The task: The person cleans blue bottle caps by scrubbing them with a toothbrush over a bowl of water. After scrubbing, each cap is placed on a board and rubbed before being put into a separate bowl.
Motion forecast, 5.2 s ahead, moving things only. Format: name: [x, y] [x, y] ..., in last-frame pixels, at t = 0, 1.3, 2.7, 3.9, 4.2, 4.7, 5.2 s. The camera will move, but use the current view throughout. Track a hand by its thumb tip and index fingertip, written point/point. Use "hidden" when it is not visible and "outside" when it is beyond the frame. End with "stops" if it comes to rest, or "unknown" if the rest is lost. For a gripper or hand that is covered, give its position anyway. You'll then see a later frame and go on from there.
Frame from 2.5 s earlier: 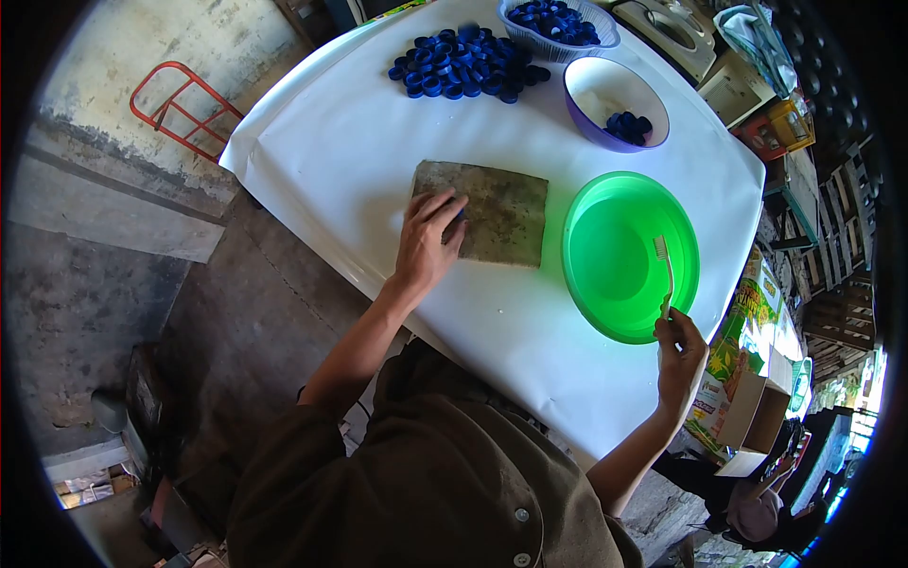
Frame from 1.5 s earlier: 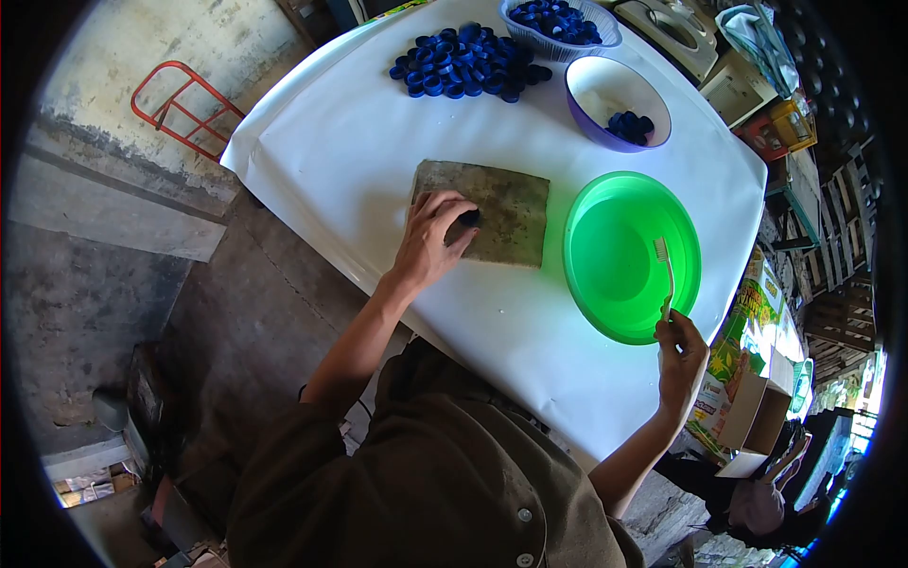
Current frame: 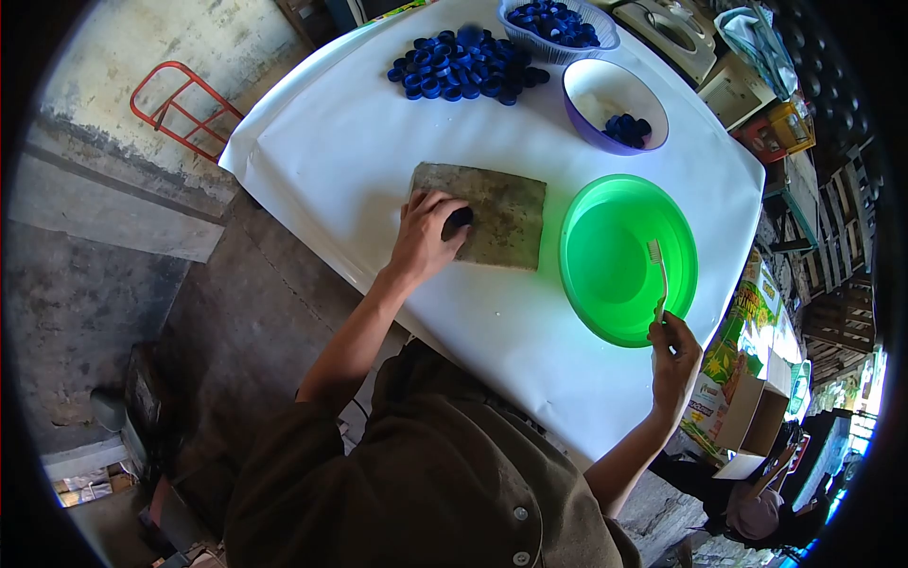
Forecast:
white and green toothbrush: [664, 287] [671, 275] [675, 286] [680, 304] [682, 298] stops
blue bottle cap: [461, 216] [633, 113] hidden hidden hidden hidden hidden
blue bottle cap: hidden hidden [518, 81] [614, 211] [637, 254] [621, 269] hidden
left hand: [459, 227]/[463, 202] [639, 123]/[635, 109] [520, 86]/[515, 78] [606, 265]/[620, 257] [629, 264]/[636, 247] [606, 273]/[622, 259] [594, 259]/[611, 253]
right hand: [652, 324]/[660, 314] [658, 313]/[669, 305] [663, 323]/[670, 313] [663, 340]/[672, 331] stops

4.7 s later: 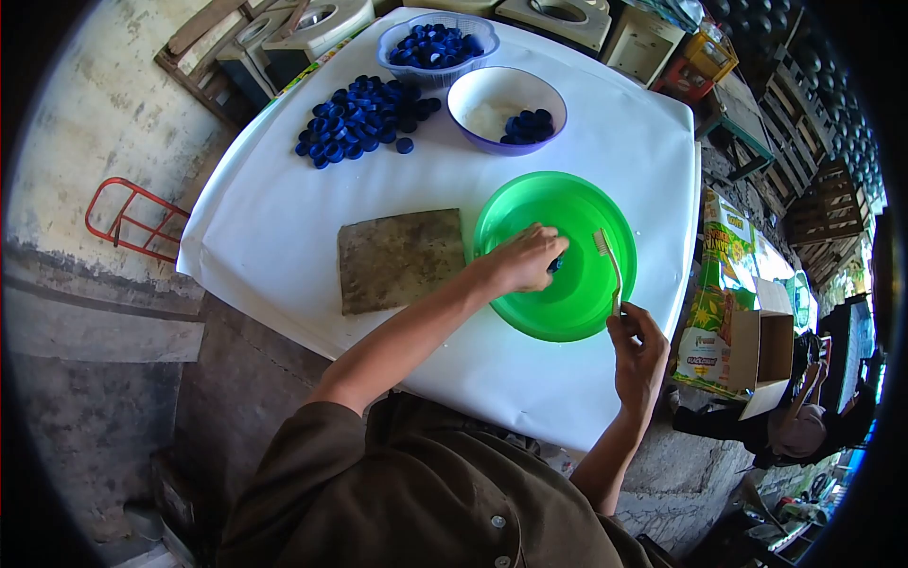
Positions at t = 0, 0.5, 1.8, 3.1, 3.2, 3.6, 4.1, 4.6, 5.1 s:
white and green toothbrush: [619, 274] [617, 272] [561, 255] [570, 263] [579, 260] [580, 264] [587, 245] stops
blue bottle cap: [555, 264] hidden [568, 201] [541, 184] [540, 184] [539, 183] [538, 186] [552, 202] [557, 199]
left hand: [541, 273]/[553, 255] [527, 264]/[543, 251] [564, 215]/[574, 187] [534, 173]/[549, 175] [531, 171]/[547, 176] [531, 171]/[547, 177] [528, 176]/[549, 173] [544, 188]/[559, 192] [549, 195]/[561, 193]
right hand: [612, 320]/[619, 307] [612, 316]/[619, 303] [551, 270]/[563, 263] [568, 284]/[581, 277] [571, 280]/[585, 273] [583, 283]/[594, 273] [580, 276]/[591, 268] [592, 263]/[593, 251] [587, 268]/[586, 260]

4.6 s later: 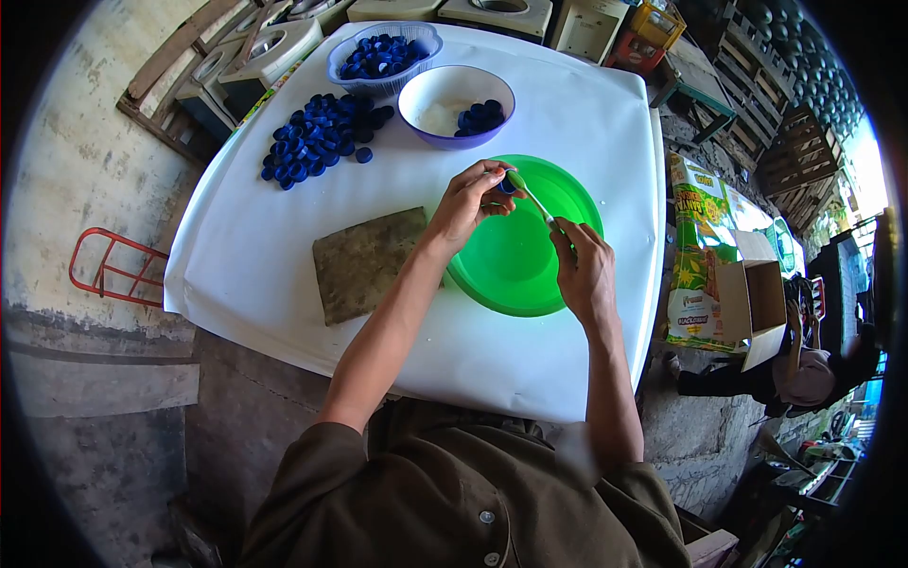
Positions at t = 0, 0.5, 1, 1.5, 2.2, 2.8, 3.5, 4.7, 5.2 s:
left hand: [498, 171]/[513, 172] [504, 176]/[516, 173] [506, 179]/[515, 171] [509, 179]/[518, 168] [506, 180]/[518, 172] [508, 177]/[521, 170] [507, 178]/[519, 173] [507, 180]/[518, 171] [511, 187]/[520, 167]
right hand: [556, 234]/[556, 223] [552, 240]/[551, 233] [555, 244]/[553, 237] [556, 241]/[558, 234] [558, 244]/[558, 236] [560, 242]/[560, 237] [559, 245]/[560, 238] [557, 246]/[559, 240] [560, 240]/[556, 249]

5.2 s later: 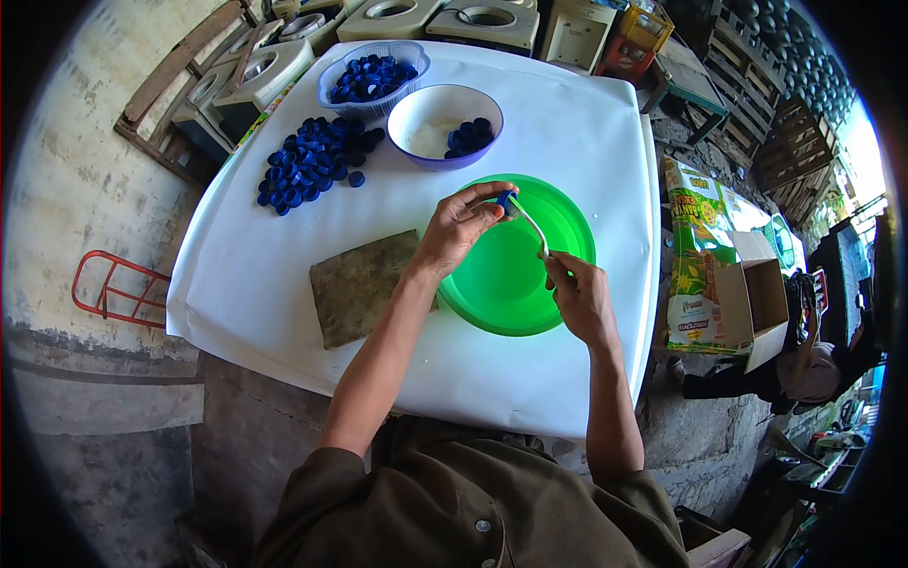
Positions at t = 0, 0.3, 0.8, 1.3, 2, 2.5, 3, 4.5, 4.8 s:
blue bottle cap: [506, 202] [511, 205] [499, 235] [503, 202] [501, 199] [504, 197] [512, 206] [500, 207] [498, 205]
left hand: [499, 209]/[508, 187] [503, 214]/[512, 193] [502, 244]/[498, 224] [506, 212]/[506, 186] [497, 207]/[506, 187] [495, 208]/[508, 183] [508, 220]/[498, 180] [497, 227]/[492, 190] [494, 220]/[489, 190]
right hand: [550, 259]/[547, 268] [552, 260]/[533, 271] [555, 261]/[562, 270] [556, 255]/[563, 262] [552, 255]/[552, 238] [553, 258]/[553, 243] [552, 264]/[551, 252] [537, 271]/[537, 260] [538, 269]/[538, 257]

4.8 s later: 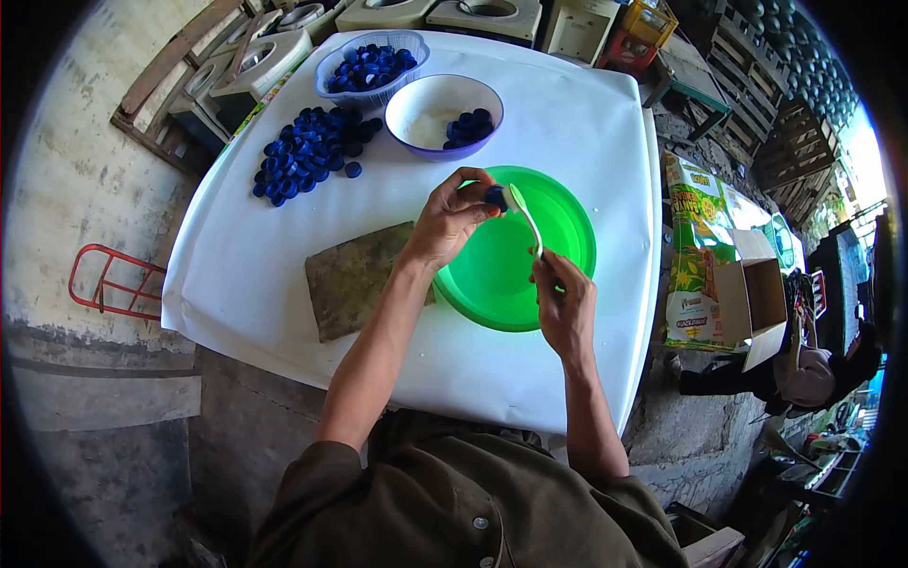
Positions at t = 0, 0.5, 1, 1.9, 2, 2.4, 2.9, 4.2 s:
white and green toothbrush: [536, 234] [534, 234] [539, 222] [531, 234] [531, 233] [526, 227] [526, 212] [542, 240]
left hand: [492, 212]/[488, 182] [493, 205]/[500, 179] [498, 211]/[505, 184] [477, 193]/[485, 172] [484, 197]/[491, 177] [474, 192]/[470, 165] [480, 193]/[472, 176] [497, 208]/[484, 175]
right hand: [536, 263]/[537, 251] [534, 264]/[537, 250] [537, 252]/[542, 239] [531, 263]/[533, 251] [529, 263]/[531, 251] [523, 258]/[525, 247] [516, 249]/[521, 240] [540, 274]/[540, 265]

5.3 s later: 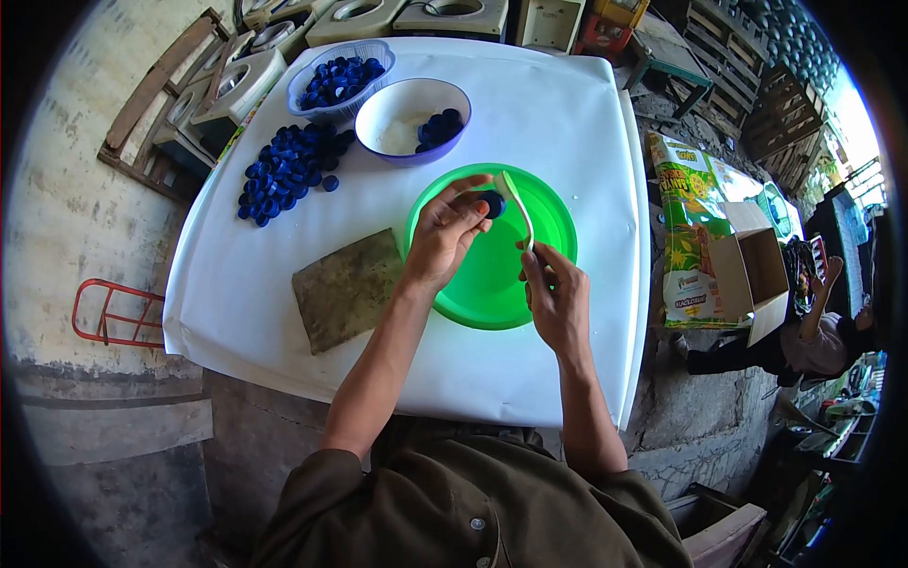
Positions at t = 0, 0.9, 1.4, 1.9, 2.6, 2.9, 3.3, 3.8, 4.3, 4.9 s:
white and green toothbrush: [529, 224] [534, 254] [523, 237] [524, 235] [520, 241] [518, 239] [519, 240] [526, 228] [540, 231] [542, 233]
blue bottle cap: [490, 204] [481, 240] [482, 248] [482, 211] [483, 210] [486, 218] [476, 213] [473, 204] [485, 219] [473, 207]
left hand: [480, 209]/[484, 182] [485, 234]/[472, 203] [477, 261]/[487, 248] [475, 205]/[479, 197] [469, 193]/[472, 191] [474, 199]/[471, 194] [470, 200]/[462, 193] [462, 201]/[455, 184] [494, 224]/[486, 214] [491, 222]/[473, 206]
right hand: [524, 258]/[522, 252] [544, 276]/[546, 273] [537, 261]/[534, 252] [536, 257]/[537, 253] [525, 275]/[527, 255] [523, 273]/[524, 252] [525, 273]/[523, 256] [533, 268]/[535, 244] [545, 267]/[547, 247] [547, 265]/[549, 246]

